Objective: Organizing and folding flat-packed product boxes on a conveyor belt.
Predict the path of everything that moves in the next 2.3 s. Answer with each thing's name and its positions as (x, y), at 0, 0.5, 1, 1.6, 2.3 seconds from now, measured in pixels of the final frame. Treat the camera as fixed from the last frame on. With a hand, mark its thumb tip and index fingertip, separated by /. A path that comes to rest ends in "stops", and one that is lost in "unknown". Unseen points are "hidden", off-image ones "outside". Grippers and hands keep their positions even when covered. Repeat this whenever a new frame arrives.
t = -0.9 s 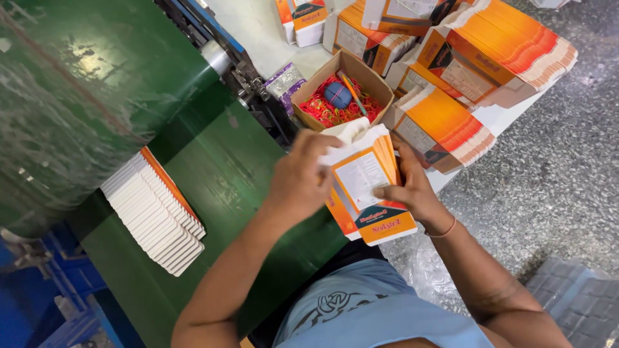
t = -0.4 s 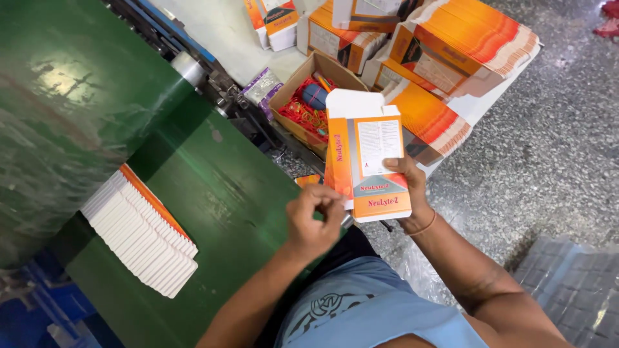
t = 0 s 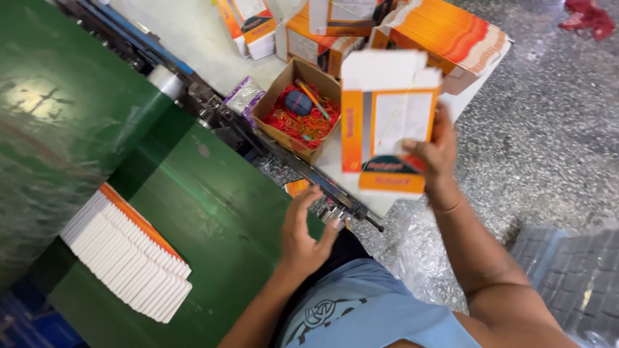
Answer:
bundle of orange and white flat cartons: (389, 123) (415, 85) (398, 93) hidden hidden
row of overlapping white flat cartons: (127, 253) (127, 253) (127, 253) (109, 284) (113, 282)
left hand: (335, 216)/(318, 195) (336, 227)/(334, 217) (323, 230)/(321, 216) (167, 326)/(133, 328) (154, 311)/(134, 298)
right hand: (407, 144)/(418, 94) (406, 108)/(437, 36) (318, 167)/(320, 124) (170, 281)/(175, 245) (188, 268)/(189, 235)

